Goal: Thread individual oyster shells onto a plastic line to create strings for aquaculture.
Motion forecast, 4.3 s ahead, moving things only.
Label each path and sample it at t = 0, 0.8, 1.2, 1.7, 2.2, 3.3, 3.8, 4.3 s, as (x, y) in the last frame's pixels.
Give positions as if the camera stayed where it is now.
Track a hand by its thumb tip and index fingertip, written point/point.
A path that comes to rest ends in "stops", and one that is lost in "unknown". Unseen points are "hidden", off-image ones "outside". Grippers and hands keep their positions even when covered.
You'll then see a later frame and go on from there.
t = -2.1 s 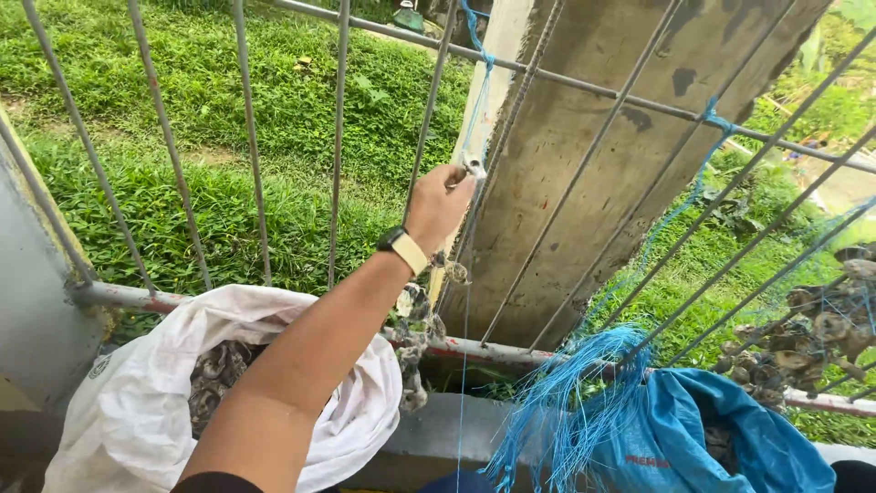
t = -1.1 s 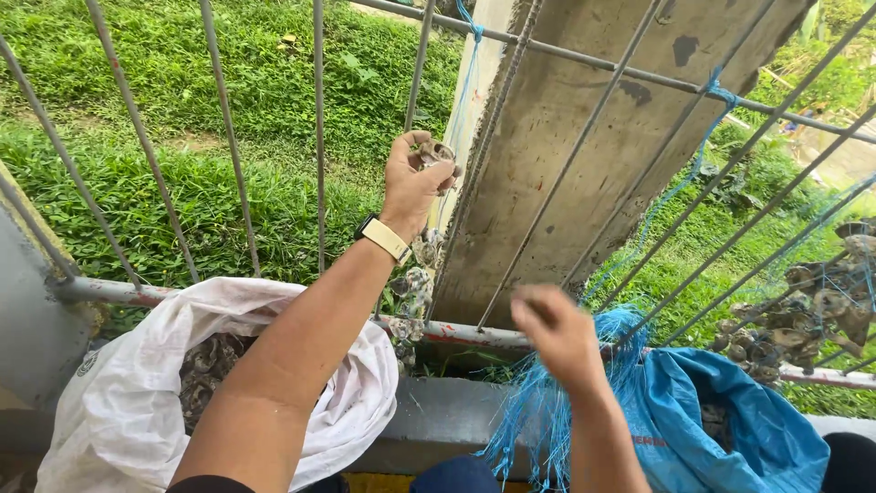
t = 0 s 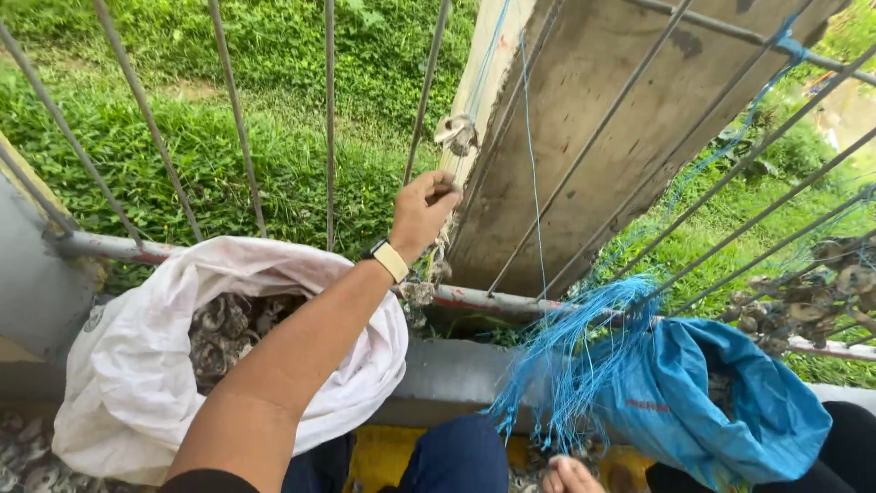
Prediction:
blue plastic threading line: (535, 205) (425, 368) (460, 345) (496, 261) (497, 269) (491, 266) (431, 323) (430, 321)
pale cream oyster shell: hidden hidden hidden hidden hidden hidden (348, 342) (393, 366)
left hand: (457, 194)/(453, 175) (459, 441)/(462, 441) (418, 417)/(417, 394) (281, 331)/(283, 330) (287, 327)/(289, 329) (286, 331)/(289, 330) (335, 352)/(337, 336) (389, 383)/(406, 357)
right hand: (561, 464)/(549, 458) (532, 453)/(515, 441) (525, 434)/(520, 421) (521, 435)/(522, 424) (508, 435)/(509, 426) (496, 438)/(497, 428) (452, 403)/(450, 394) (427, 386)/(425, 378)

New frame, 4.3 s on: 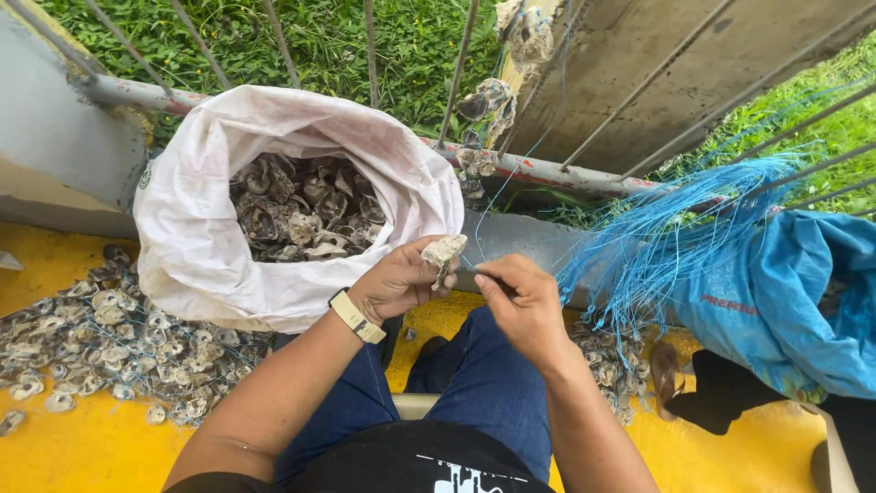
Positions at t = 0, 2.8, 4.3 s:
blue plastic threading line: (493, 203) (570, 111) (499, 171)
pale cream oyster shell: (443, 251) outside outside
left hand: (438, 271)/(459, 241) outside outside
right hand: (482, 279)/(480, 270) (597, 336)/(600, 337) (473, 314)/(474, 309)

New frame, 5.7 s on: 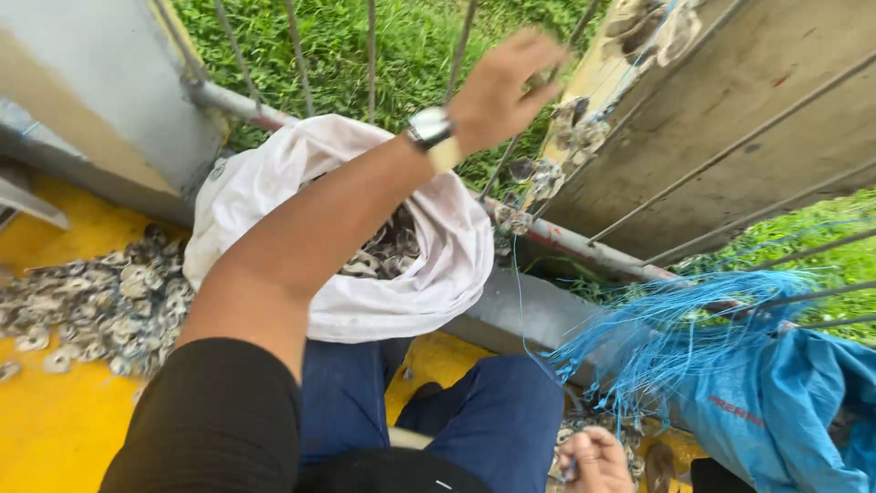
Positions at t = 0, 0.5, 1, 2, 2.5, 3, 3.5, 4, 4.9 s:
blue plastic threading line: (517, 274) (542, 240) (513, 257) (520, 256) (533, 243) (535, 246) (535, 248) (537, 254) (542, 259)
left hand: (554, 91)/(554, 70) (366, 183)/(366, 185) (365, 179)/(364, 178) (352, 180)/(352, 180) (368, 180)/(376, 168) (369, 182)/(373, 173) (388, 182)/(388, 176) (364, 176)/(363, 177) (362, 183)/(362, 182)
right hand: (578, 437)/(581, 432) (585, 416)/(582, 408) (560, 405)/(564, 391) (542, 393)/(541, 385) (531, 390)/(532, 382) (533, 391)/(534, 384) (533, 388)/(533, 381) (537, 395)/(537, 387) (535, 396)/(534, 388)

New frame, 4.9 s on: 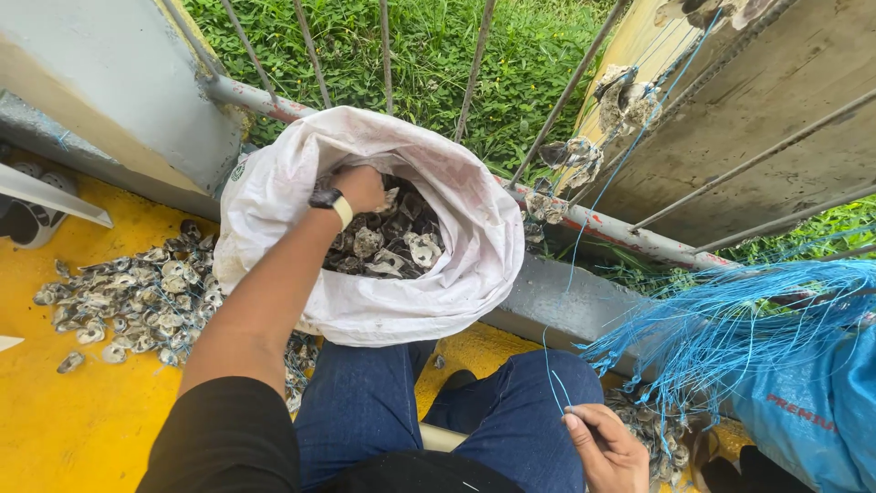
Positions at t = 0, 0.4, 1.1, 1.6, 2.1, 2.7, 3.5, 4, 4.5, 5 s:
blue plastic threading line: (571, 271) (554, 262) (543, 265) (547, 266) (547, 266) (541, 268) (552, 264) (526, 278) (526, 282) (523, 295)
mottled cream oyster shell: hidden hidden hidden hidden hidden hidden hidden (460, 280) (493, 299) (501, 302)
bright white oyster shell: hidden hidden hidden (378, 199) (415, 222) (427, 249) stops
left hand: (377, 195)/(377, 193) (426, 227)/(424, 230) (368, 203)/(369, 203) (368, 189)/(375, 185) (400, 200)/(400, 194) (386, 209)/(395, 206) (355, 187)/(354, 184) (448, 268)/(454, 275) (481, 295)/(485, 308) (486, 305)/(493, 319)
right hand: (568, 422)/(566, 413) (549, 390)/(551, 380) (532, 389)/(535, 379) (541, 387)/(543, 378) (542, 394)/(544, 384) (538, 394)/(540, 385) (539, 393)/(540, 383) (524, 350)/(526, 340) (524, 348)/(525, 335) (529, 351)/(530, 341)

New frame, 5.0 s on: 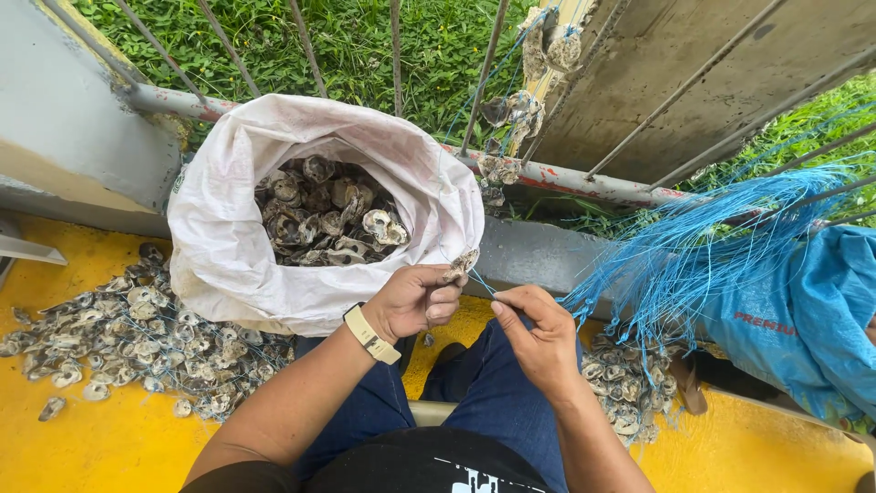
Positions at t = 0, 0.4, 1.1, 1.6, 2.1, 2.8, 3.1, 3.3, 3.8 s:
blue plastic threading line: (482, 253) (497, 251) (490, 245) (529, 227) (546, 191) (724, 13) (591, 13) outside (562, 115)
mottled cream oyster shell: (464, 264) (486, 289) (484, 281) (523, 167) (563, 12) (579, 58) (577, 82) (575, 65) (569, 24)
left hand: (450, 270)/(459, 282) (471, 291)/(473, 303) (477, 291)/(500, 251) (503, 186)/(529, 160) (544, 51)/(564, 35) (565, 48)/(574, 37) (579, 73)/(584, 21) (579, 52)/(582, 30) (563, 44)/outside
right hand: (495, 306)/(495, 297) (500, 305)/(500, 288) (498, 319)/(501, 309) (567, 366)/(573, 349) (548, 360)/(547, 354) (652, 171)/(657, 170) (612, 2)/(600, 4) (583, 3)/(584, 7) (553, 201)/(554, 197)

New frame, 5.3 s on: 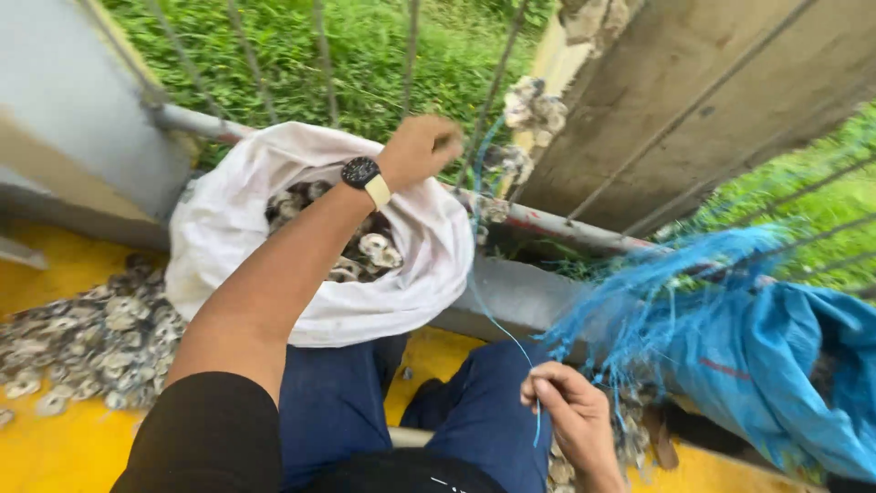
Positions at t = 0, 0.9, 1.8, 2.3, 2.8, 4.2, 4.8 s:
blue plastic threading line: (474, 281) (488, 250) (485, 245) (465, 252) (468, 253) (461, 247) (461, 240)
round grey oyster shell: hidden hidden (357, 209) (405, 257) (414, 258) hidden hidden
left hand: (456, 151)/(450, 142) (349, 208)/(354, 207) (349, 208)/(358, 197) (399, 254)/(414, 238) (406, 259)/(419, 235) (336, 217)/(336, 197) (300, 205)/(301, 201)
right hand: (539, 387)/(532, 376) (543, 370)/(539, 358) (510, 351)/(511, 340) (467, 315)/(466, 306) (456, 304)/(456, 296) (465, 312)/(465, 304) (468, 323)/(467, 315)

